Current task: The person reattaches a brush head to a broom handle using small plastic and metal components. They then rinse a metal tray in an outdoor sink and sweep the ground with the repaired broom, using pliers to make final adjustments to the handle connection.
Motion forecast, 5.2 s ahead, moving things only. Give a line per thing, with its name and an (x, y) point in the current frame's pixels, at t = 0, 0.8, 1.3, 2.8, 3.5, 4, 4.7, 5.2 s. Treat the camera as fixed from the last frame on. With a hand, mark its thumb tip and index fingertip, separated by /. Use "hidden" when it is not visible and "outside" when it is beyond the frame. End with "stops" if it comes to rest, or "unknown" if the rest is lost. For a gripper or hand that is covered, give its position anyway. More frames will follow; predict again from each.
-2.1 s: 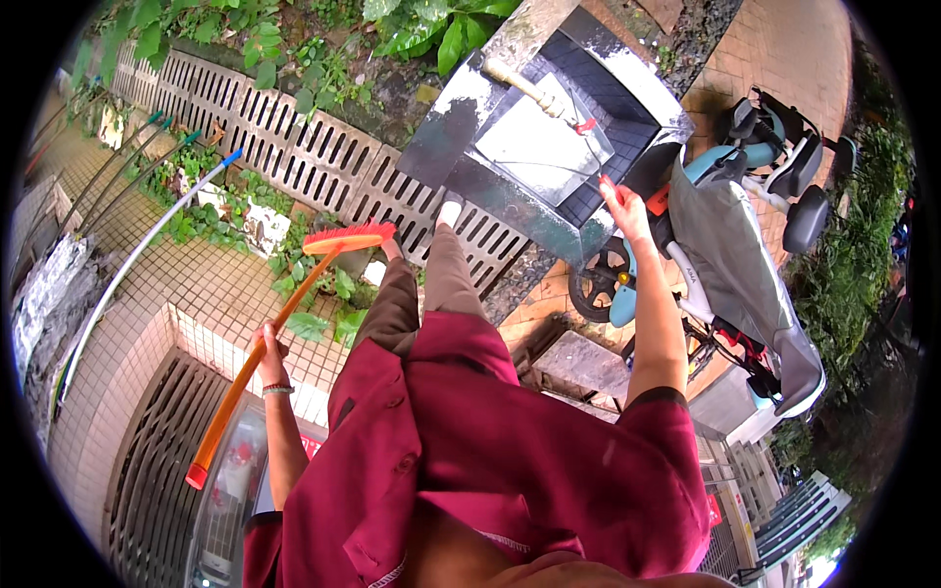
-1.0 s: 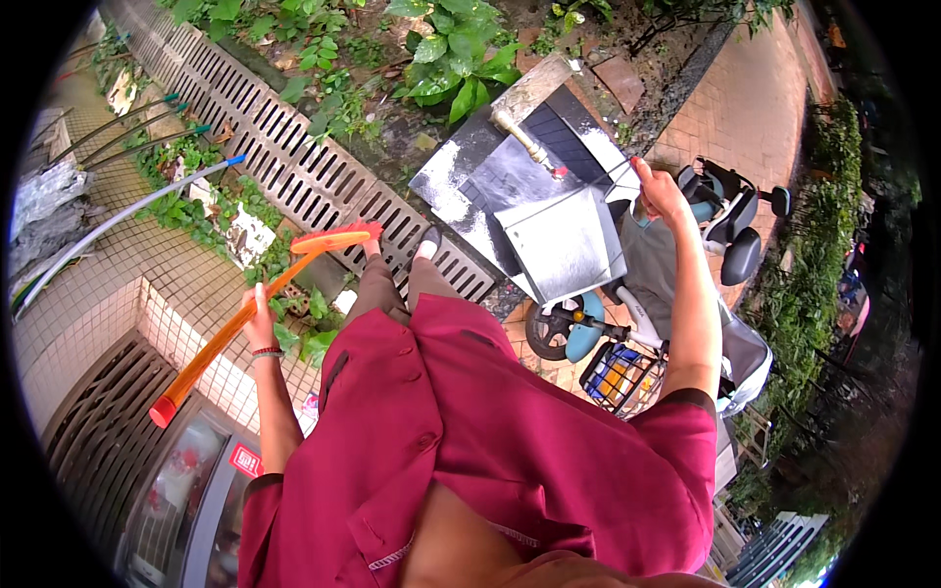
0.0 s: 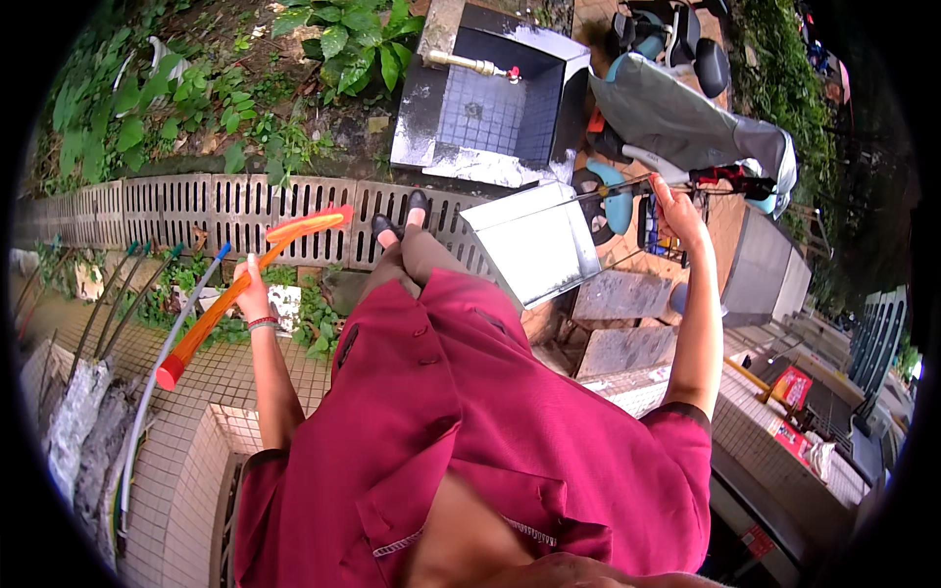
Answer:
orange broom with pink bristles: (250, 275) (207, 237) (197, 231) (236, 240) (233, 227) (226, 241) (239, 228) (234, 218)
metal dustpan with wire handle: (534, 243) (490, 285) (474, 280) (471, 260) (467, 262) (488, 264) (495, 259) (506, 255)
left hand: (251, 258)/(258, 266) (203, 223)/(210, 233) (198, 216)/(203, 226) (215, 243)/(218, 249) (214, 232)/(217, 236) (209, 247)/(211, 252) (223, 231)/(226, 236) (218, 225)/(221, 229)
right hand: (656, 176)/(658, 208) (537, 248)/(538, 266) (505, 237)/(512, 254) (491, 191)/(496, 189) (487, 188)/(488, 201) (487, 190)/(490, 204) (498, 204)/(502, 210) (469, 205)/(475, 200)

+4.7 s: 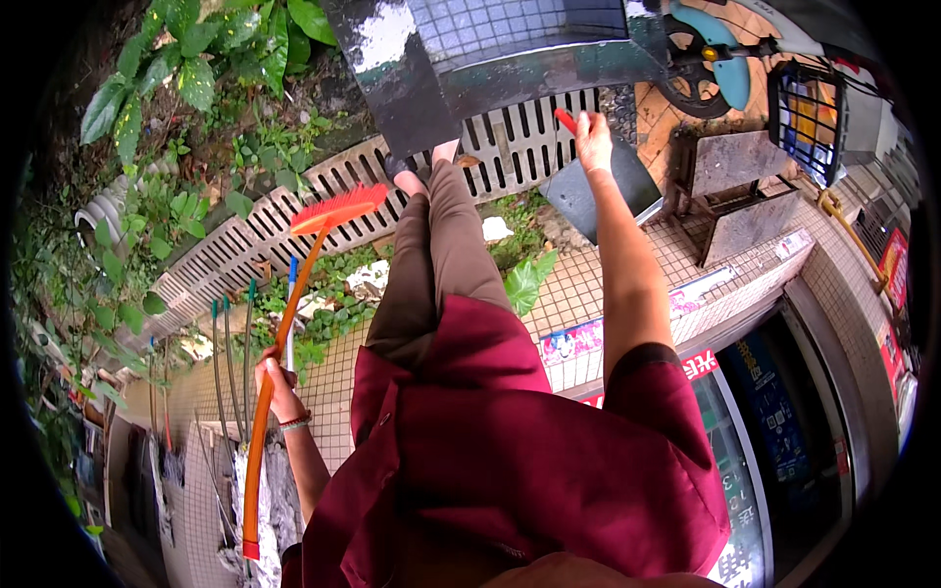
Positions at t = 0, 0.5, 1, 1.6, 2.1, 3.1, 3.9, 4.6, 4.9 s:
orange broom with pink bristles: (281, 338) (269, 329) (276, 326) (324, 349) (382, 324) (345, 300) (326, 290) (335, 282) (353, 293)
metal dustpan with wire handle: (595, 196) (608, 184) (615, 185) (614, 184) (618, 178) (610, 205) (552, 119) (522, 119) (523, 133)
left hand: (269, 360)/(276, 354) (260, 355)/(266, 349) (263, 351)/(268, 349) (316, 370)/(320, 365) (371, 358)/(376, 356) (332, 315)/(335, 313) (323, 283)/(321, 290) (324, 289)/(316, 289) (346, 301)/(338, 300)
right hand: (578, 117)/(585, 119) (538, 127)/(544, 114) (555, 126)/(563, 129) (537, 148)/(548, 132) (544, 153)/(545, 142) (694, 182)/(682, 191) (643, 285)/(646, 286) (600, 275)/(600, 271) (588, 290)/(588, 284)

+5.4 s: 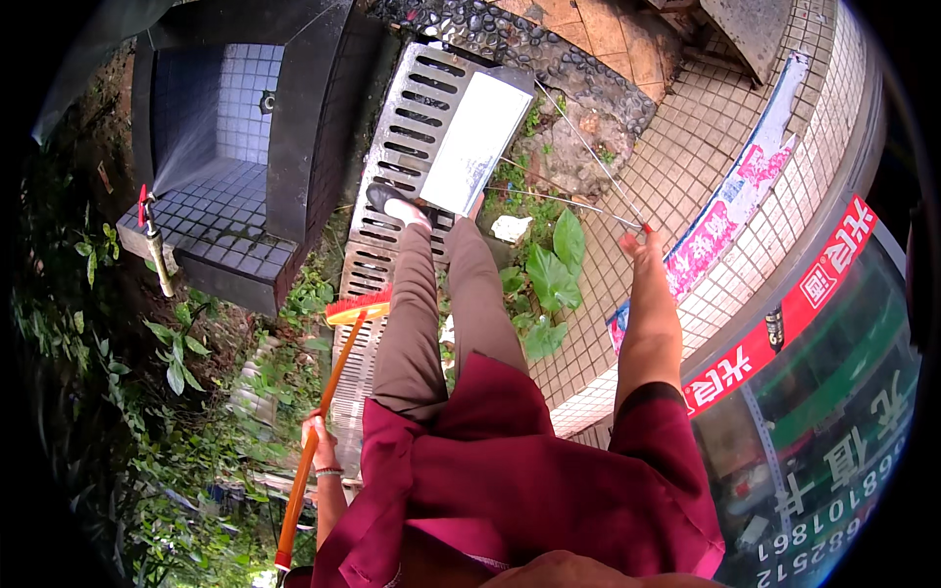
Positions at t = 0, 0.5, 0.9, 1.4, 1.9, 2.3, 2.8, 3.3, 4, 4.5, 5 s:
orange broom with pink bristles: (325, 404) (344, 407) (359, 405) (409, 422) (441, 436) (423, 425) (417, 425) (370, 445) (309, 441) (126, 400) (35, 367)
metal dustpan with wire handle: (475, 140) (464, 158) stops
left hand: (316, 418)/(319, 414) (343, 418)/(346, 417) (356, 412)/(363, 411) (404, 430)/(412, 426) (434, 445)/(444, 440) (418, 434)/(427, 428) (412, 438)/(421, 430) (361, 429)/(370, 428) (364, 403)/(357, 395) (240, 482)/(211, 477) (265, 463)/(267, 453)
right hand: (652, 227)/(644, 229) (478, 217)/(473, 220) (388, 169)/(391, 174) (275, 122)/(267, 110) (164, 166)/(161, 172) (180, 153)/(176, 150) (204, 158)/(195, 139) (383, 325)/(369, 323) (409, 463)/(414, 427) (248, 433)/(285, 424) (62, 352)/(86, 345)

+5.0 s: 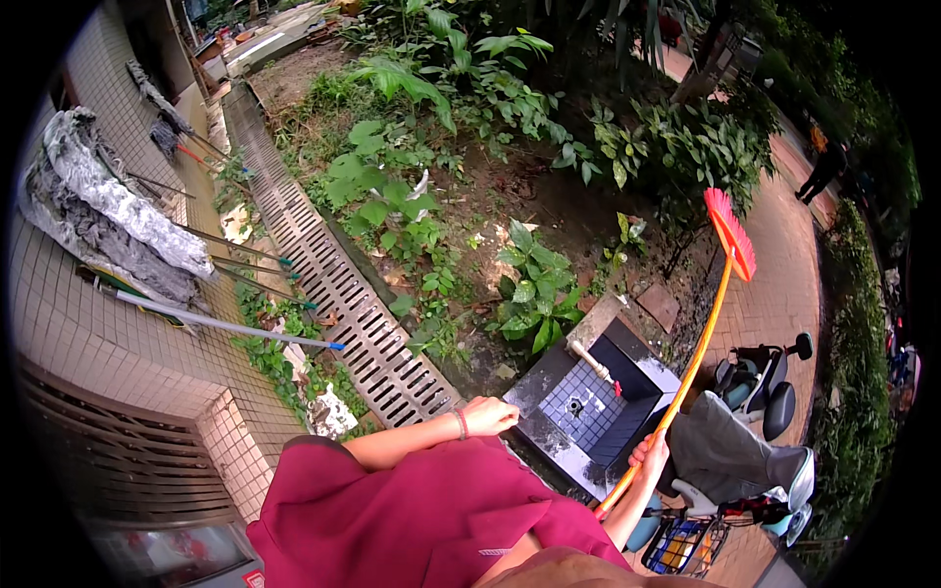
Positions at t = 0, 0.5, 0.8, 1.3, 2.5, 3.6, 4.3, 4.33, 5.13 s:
orange broom with pink bristles: (698, 357) (647, 396) (701, 356) (656, 416) (730, 351) (642, 412) (577, 434) (575, 431) (510, 523)
left hand: (513, 421)/(511, 421) (514, 422)/(510, 420) (514, 426)/(510, 424) (520, 425)/(517, 423) (524, 421)/(522, 420) (523, 421)/(520, 420) (597, 464)/(600, 468) (595, 473)/(597, 477) (518, 524)/(515, 523)
right hand: (666, 430)/(649, 440) (653, 411)/(646, 420) (695, 396)/(684, 403) (664, 432)/(654, 440) (691, 407)/(687, 419) (644, 447)/(641, 459) (510, 571)/(513, 569) (510, 569)/(515, 568) outside

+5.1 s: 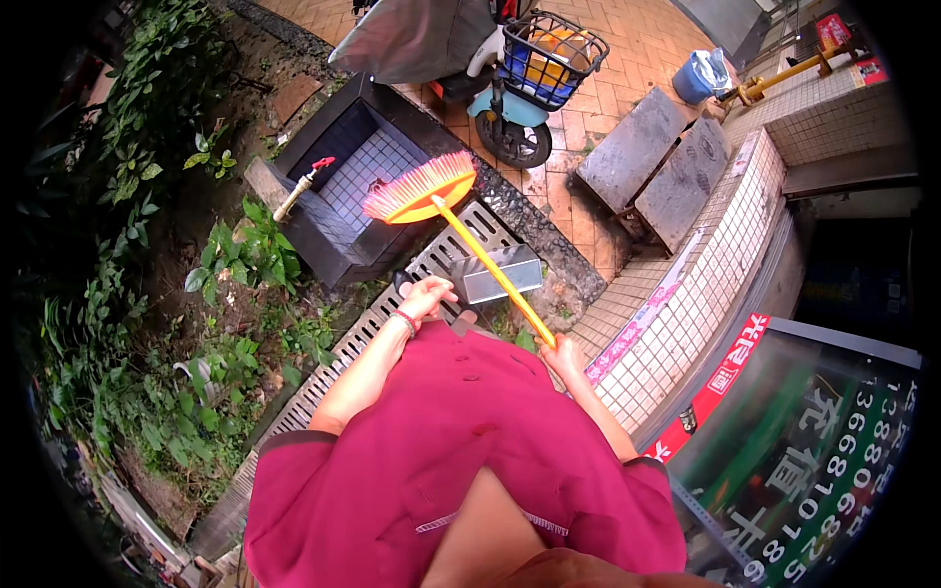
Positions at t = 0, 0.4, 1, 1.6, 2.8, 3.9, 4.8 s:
orange broom with pink bristles: (488, 265) (514, 280) (515, 278) (508, 258) stops
small brass padlock: hidden hidden hidden hidden (339, 178) (328, 155) (327, 159)
left hand: (448, 285)/(450, 287) (408, 300)/(413, 300) (398, 339)/(407, 328) (372, 286)/(379, 277) (341, 185)/(343, 189) (319, 173)/(316, 166) (327, 172)/(328, 166)
right hand: (548, 346)/(554, 343) (564, 338)/(570, 335) (566, 319)/(569, 313) (472, 294)/(471, 286) (349, 191)/(351, 197) (334, 166)/(340, 165) (338, 167)/(338, 175)

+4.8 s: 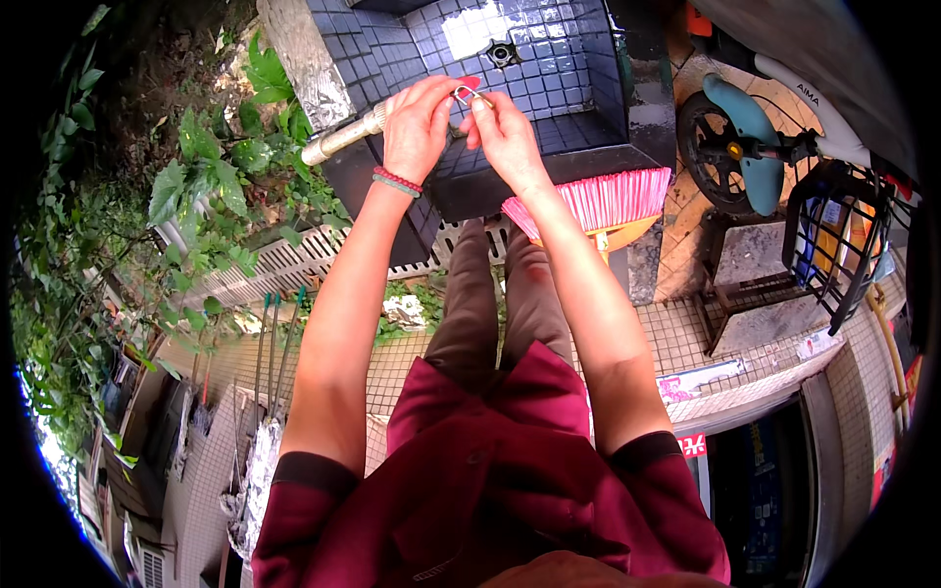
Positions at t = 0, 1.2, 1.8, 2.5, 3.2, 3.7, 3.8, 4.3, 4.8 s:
orange broom with pink bristles: (603, 250) (603, 250) (603, 250) (603, 250) (603, 250) (603, 250) (603, 250) (603, 250) (593, 289)
metal dustpan with wire handle: (586, 270) (586, 270) (586, 270) (586, 270) (586, 270) (586, 270) (586, 270) (556, 232) (569, 224)
left hand: (450, 103)/(457, 86) (466, 116)/(458, 81) (465, 121)/(457, 85) (458, 111)/(455, 77) (469, 286)/(477, 271) (455, 303)/(459, 295) (476, 320)/(481, 313) (568, 336)/(591, 336) (605, 314)/(615, 306)
right hand: (480, 100)/(470, 109) (477, 91)/(458, 109) (468, 92)/(447, 108) (463, 83)/(443, 101) (541, 363)/(538, 362) (583, 367)/(589, 364) (557, 356)/(557, 352) (543, 317)/(533, 304) (552, 313)/(554, 314)

